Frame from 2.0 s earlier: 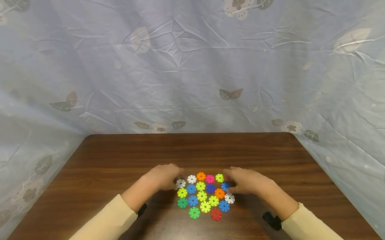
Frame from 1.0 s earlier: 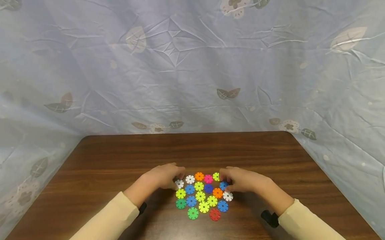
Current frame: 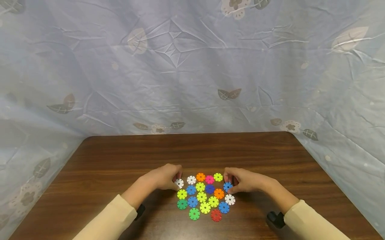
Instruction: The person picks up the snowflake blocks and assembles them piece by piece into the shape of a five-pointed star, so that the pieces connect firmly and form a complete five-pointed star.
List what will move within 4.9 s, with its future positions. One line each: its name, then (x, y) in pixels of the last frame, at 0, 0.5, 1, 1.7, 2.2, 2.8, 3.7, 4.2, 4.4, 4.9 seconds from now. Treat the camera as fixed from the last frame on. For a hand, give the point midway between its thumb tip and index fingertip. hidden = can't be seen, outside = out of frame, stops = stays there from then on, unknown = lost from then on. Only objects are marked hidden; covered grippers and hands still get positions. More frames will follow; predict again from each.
white snowflake block: (179, 183) (184, 182) (190, 173) (198, 171) (200, 170) (199, 169) (199, 173) (196, 170) stops
blue snowflake block: (228, 187) (227, 186) (221, 177) (211, 168) (208, 166) (207, 167) (205, 169) (203, 166) stops
left hand: (179, 184) (184, 181) (188, 176) (196, 173) (198, 171) (198, 170) (198, 173) (195, 170) stops
right hand: (226, 186) (226, 183) (221, 176) (213, 168) (211, 166) (210, 167) (207, 170) (216, 173) (217, 178) (219, 178)

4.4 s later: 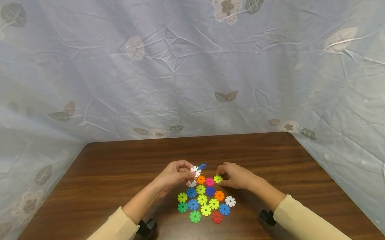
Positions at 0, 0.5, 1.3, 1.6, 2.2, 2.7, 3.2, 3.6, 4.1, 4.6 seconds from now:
white snowflake block: (196, 171) (197, 172) (196, 170) (197, 170) (197, 171) (200, 171) (194, 171) (170, 170) (165, 173) (164, 174)
blue snowflake block: (202, 167) (203, 166) (201, 163) (202, 163) (202, 165) (204, 165) (199, 166) (171, 164) (165, 167) (166, 166)
yellow snowflake block: (218, 179) (220, 179) (210, 170) (206, 170) (204, 171) (206, 171) (201, 171) (174, 168) (169, 170) (168, 170)
left hand: (194, 172) (195, 172) (194, 170) (195, 170) (195, 171) (199, 169) (194, 172) (167, 172) (162, 176) (170, 170)
right hand: (217, 180) (218, 180) (213, 169) (208, 169) (206, 171) (207, 170) (203, 172) (211, 174) (216, 175) (218, 179)

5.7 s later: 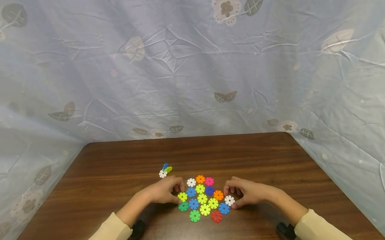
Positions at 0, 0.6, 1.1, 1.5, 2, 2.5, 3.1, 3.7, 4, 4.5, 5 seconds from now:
yellow snowflake block: (182, 197) (185, 193) (191, 180) (198, 178) (201, 174) (202, 174) (202, 174) (202, 176) (202, 179) (197, 175) (193, 172)
white snowflake block: (229, 200) (229, 196) (222, 178) (216, 174) (212, 172) (212, 170) (211, 172) (211, 174) (211, 178) (206, 172) (200, 167)
left hand: (182, 197) (184, 193) (191, 180) (196, 177) (201, 173) (202, 172) (201, 173) (202, 175) (203, 178) (199, 174) (194, 171)
right hand: (228, 200) (227, 196) (220, 179) (215, 174) (211, 172) (210, 170) (210, 172) (208, 176) (207, 181) (209, 178) (217, 193)

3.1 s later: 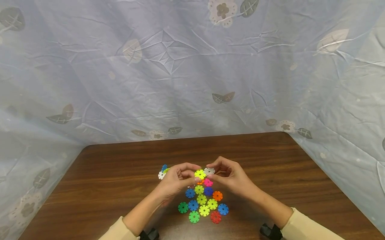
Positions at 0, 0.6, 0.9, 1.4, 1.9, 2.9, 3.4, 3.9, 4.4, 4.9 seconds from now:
yellow snowflake block: (200, 175) (201, 177) (201, 180) (196, 176) (192, 173) (192, 175) (193, 175) stops
white snowflake block: (209, 172) (210, 175) (209, 178) (204, 173) (199, 168) (199, 170) (199, 169) (200, 170) (200, 169) (201, 167)
orange snowflake block: (218, 196) (218, 196) (218, 196) (218, 196) (218, 196) (219, 197) (213, 183) (207, 175) (205, 173) (204, 172)
right hand: (208, 173) (207, 176) (205, 181) (208, 179) (216, 194) (219, 195) (215, 182) (209, 175) (206, 173) (205, 173)

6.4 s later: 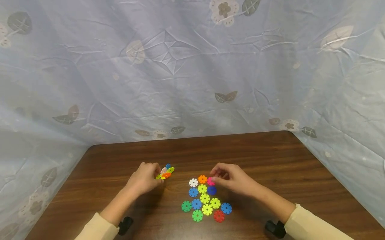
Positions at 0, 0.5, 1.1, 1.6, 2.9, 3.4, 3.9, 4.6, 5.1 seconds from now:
yellow snowflake block: (160, 177) (149, 178) (149, 178) (148, 183) stops
white snowflake block: (163, 171) (148, 172) (149, 171) (149, 175) stops
orange snowflake block: (167, 175) (152, 174) (153, 173) (154, 177) stops
blue snowflake block: (193, 192) (193, 192) (193, 192) (193, 192) (197, 192) (198, 181) (201, 180) (202, 183) (201, 185)
pink snowflake block: (211, 181) (211, 181) (211, 181) (211, 181) (219, 183) (214, 176) (212, 176) (209, 177) (208, 180)
left hand: (162, 178) (148, 181) (149, 177) (186, 186) (198, 191) (198, 180) (202, 179) (204, 182) (203, 186)
right hand: (211, 177) (216, 181) (218, 182) (215, 179) (216, 183) (212, 174) (211, 177) (208, 178) (207, 183)

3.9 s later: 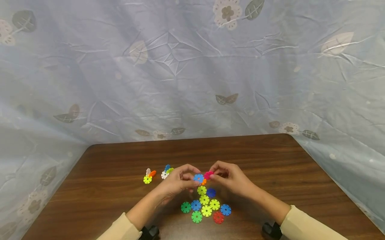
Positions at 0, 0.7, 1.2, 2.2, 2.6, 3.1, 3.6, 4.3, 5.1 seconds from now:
pink snowflake block: (209, 175) (206, 176) (205, 179) (205, 179) (203, 177) (197, 171) (198, 169) stops
dark blue snowflake block: (211, 193) (211, 193) (211, 193) (211, 193) (211, 193) (211, 193) (212, 190) (205, 176) (204, 175)
left hand: (199, 178) (201, 181) (200, 184) (201, 184) (195, 183) (192, 178) stops
right hand: (208, 176) (205, 177) (203, 182) (204, 181) (204, 178) (209, 192) (210, 190) (204, 174) (204, 174)

